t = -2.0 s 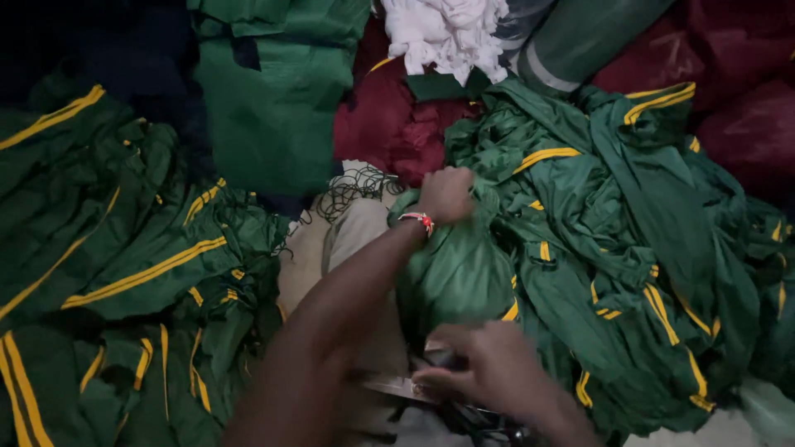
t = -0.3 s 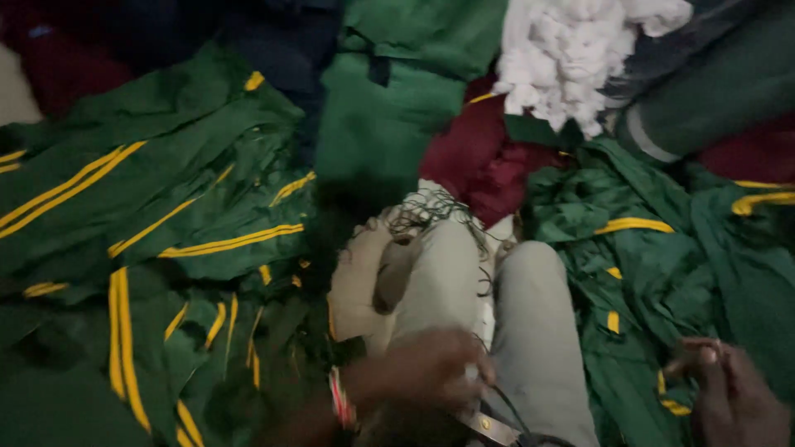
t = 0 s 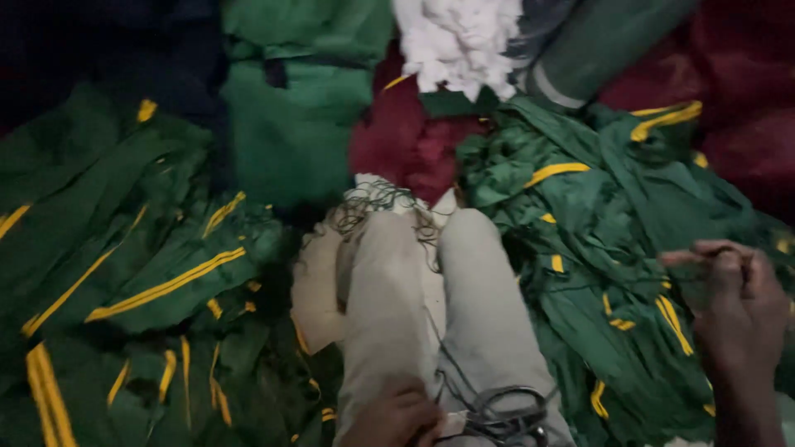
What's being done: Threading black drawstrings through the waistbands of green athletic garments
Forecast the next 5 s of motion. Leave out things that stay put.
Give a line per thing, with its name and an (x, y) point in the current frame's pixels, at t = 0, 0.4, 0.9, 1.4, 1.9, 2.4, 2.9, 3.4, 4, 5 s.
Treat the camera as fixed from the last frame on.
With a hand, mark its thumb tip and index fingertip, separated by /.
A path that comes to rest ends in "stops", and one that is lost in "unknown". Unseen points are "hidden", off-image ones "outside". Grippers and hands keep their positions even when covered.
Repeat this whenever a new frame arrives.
long metal threading needle: hidden hidden hidden hidden hidden hidden (626, 289) (599, 286) (611, 259) (603, 262)
black drawstring: (596, 283) (482, 376) (572, 407) outside (539, 415) (503, 371) (544, 356) (560, 342) (569, 342) (561, 346)
black-handled tailor's scissors: (484, 420) (484, 420) (484, 420) (511, 427) (511, 438) (491, 435) stops
left hand: (442, 427)/(441, 423) (636, 352)/(646, 322) (523, 371)/(527, 364) outside/(544, 401) outside/(538, 397) (603, 421)/(598, 383) (583, 287)/(575, 288) (610, 258)/(616, 261) (606, 266)/(614, 262) (610, 254)/(611, 256)
right hand: (729, 254)/(702, 252) (698, 288)/(668, 283) (620, 337)/(605, 349) (583, 408)/(569, 413) (649, 389)/(628, 392) (661, 362)/(632, 362) (682, 262)/(676, 251) (628, 250)/(624, 248) (618, 257)/(613, 252) (612, 258)/(605, 259)

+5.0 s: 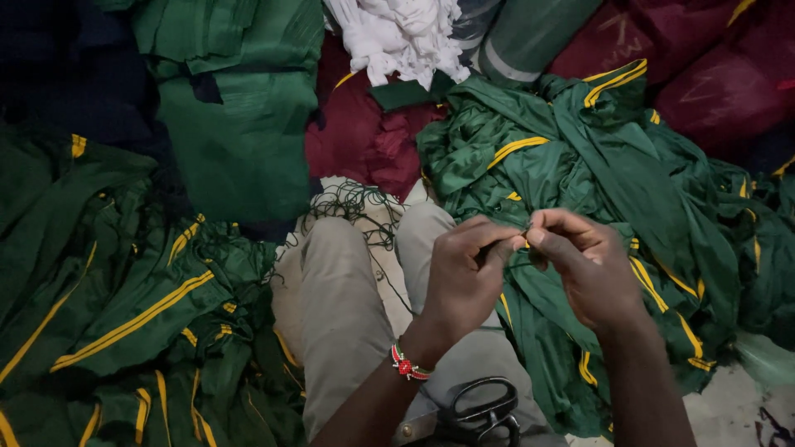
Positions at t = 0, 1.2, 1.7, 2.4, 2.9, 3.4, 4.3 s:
long metal threading needle: (527, 236) (527, 237) (522, 237) (517, 237) hidden hidden (612, 148)
black drawstring: (491, 328) (491, 327) (494, 326) (493, 325) (504, 323) (590, 249) (519, 292)
left hand: (521, 229)/(524, 231) (521, 233)/(527, 240) (516, 236)/(524, 244) (513, 234)/(521, 239) (535, 252)/(528, 229) (531, 252)/(536, 251) (536, 237)/(535, 241)
right hand: (534, 231)/(529, 233) (538, 229)/(526, 237) (531, 229)/(519, 238) (520, 229)/(517, 227) (529, 241)/(531, 250) (735, 244)/(739, 235) (602, 168)/(628, 159)

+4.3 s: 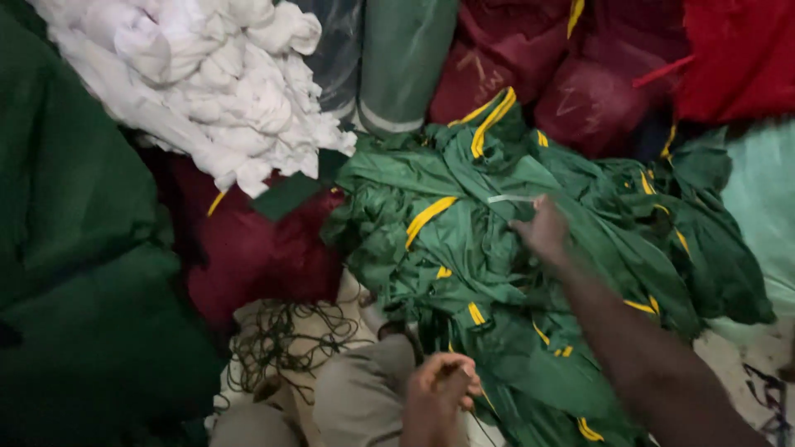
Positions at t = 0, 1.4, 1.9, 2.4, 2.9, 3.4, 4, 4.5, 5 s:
green shorts with yellow stripes: (534, 211) (143, 297) outside outside outside outside outside outside outside
long metal threading needle: (512, 199) (587, 338) outside (350, 385) hidden hidden outside outside outside
black drawstring: (478, 416) outside outside outside outside hidden hidden hidden outside
left hand: (469, 364)/(471, 365) outside outside/(306, 439) outside outside outside outside outside outside
right hand: (510, 221)/(531, 204) (572, 370)/(616, 375) outside (382, 377)/(380, 383) (468, 318)/(493, 327) (374, 391)/(357, 396) outside outside outside

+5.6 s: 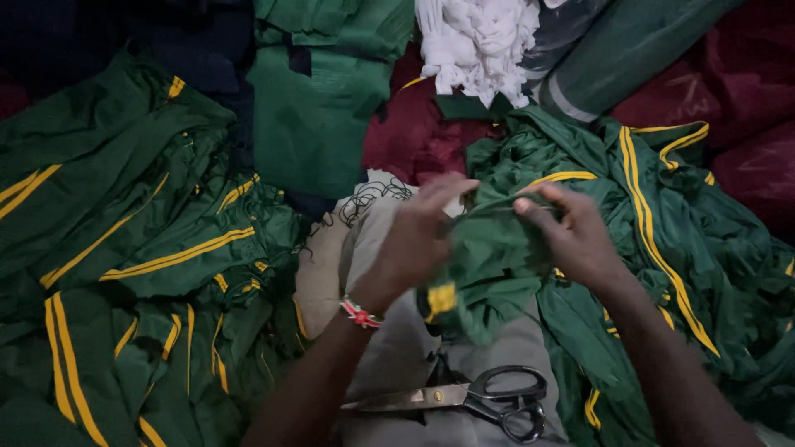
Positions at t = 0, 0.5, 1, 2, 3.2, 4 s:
green shorts with yellow stripes: (491, 261) (490, 257) (488, 263) (476, 262) (472, 279) (469, 273)
long metal threading needle: (534, 228) (553, 223) hidden hidden hidden hidden
black drawstring: (543, 289) (541, 304) hidden hidden hidden (531, 316)
left hand: (450, 235)/(481, 189) (484, 221)/(483, 209) (460, 234)/(478, 216) (471, 222)/(475, 223) (479, 234)/(486, 216) (456, 238)/(459, 234)
right hand: (517, 206)/(512, 196) (522, 213)/(524, 210) (524, 205)/(524, 222) (493, 195)/(494, 223) (481, 226)/(488, 209) (508, 232)/(508, 226)

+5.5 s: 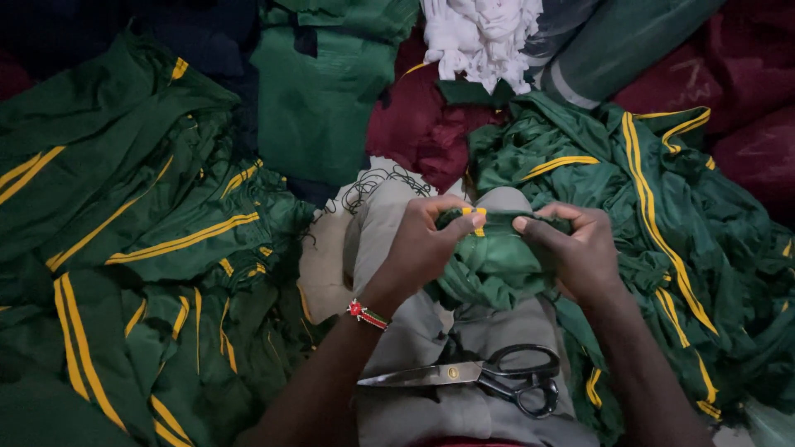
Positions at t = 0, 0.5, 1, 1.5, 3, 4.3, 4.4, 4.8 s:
green shorts with yellow stripes: (497, 255) (492, 252) (486, 250) (508, 242) (503, 200) (500, 238) (504, 239) (510, 244)
left hand: (482, 215)/(483, 219) (482, 224)/(492, 203) (488, 218)/(496, 216) (496, 196)/(476, 219) (443, 182)/(454, 157) (500, 211)/(496, 219) (503, 205)/(503, 198) (521, 208)/(513, 222)
right hand: (519, 220)/(527, 227) (496, 215)/(501, 199) (514, 200)/(518, 214) (550, 199)/(544, 221) (530, 154)/(544, 147) (518, 185)/(525, 204) (527, 172)/(523, 201) (598, 188)/(527, 213)

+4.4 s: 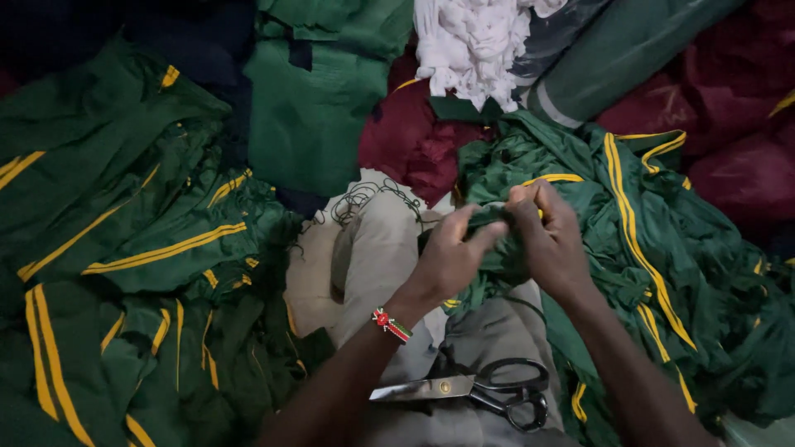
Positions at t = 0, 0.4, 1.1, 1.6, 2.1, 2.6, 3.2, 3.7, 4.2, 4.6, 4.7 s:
green shorts with yellow stripes: (497, 255) (503, 260) (494, 238) (496, 254) (501, 232) (491, 230) (490, 252) (483, 258) (486, 253) (517, 231) (504, 239)
left hand: (496, 221)/(496, 214) (514, 224)/(506, 238) (465, 211)/(462, 182) (496, 206)/(465, 248) (511, 198)/(512, 202) (473, 193)/(494, 182) (461, 221)/(474, 198) (475, 222)/(486, 220) (496, 210)/(490, 207) (453, 214)/(438, 250) (456, 209)/(450, 221)
right hand: (520, 190)/(515, 217) (587, 206)/(519, 229) (564, 182)/(572, 189) (526, 223)/(528, 206) (516, 192)/(513, 183) (511, 192)/(515, 181) (476, 217)/(486, 197) (488, 199)/(504, 213) (521, 193)/(526, 224) (623, 144)/(637, 161) (567, 198)/(574, 197)

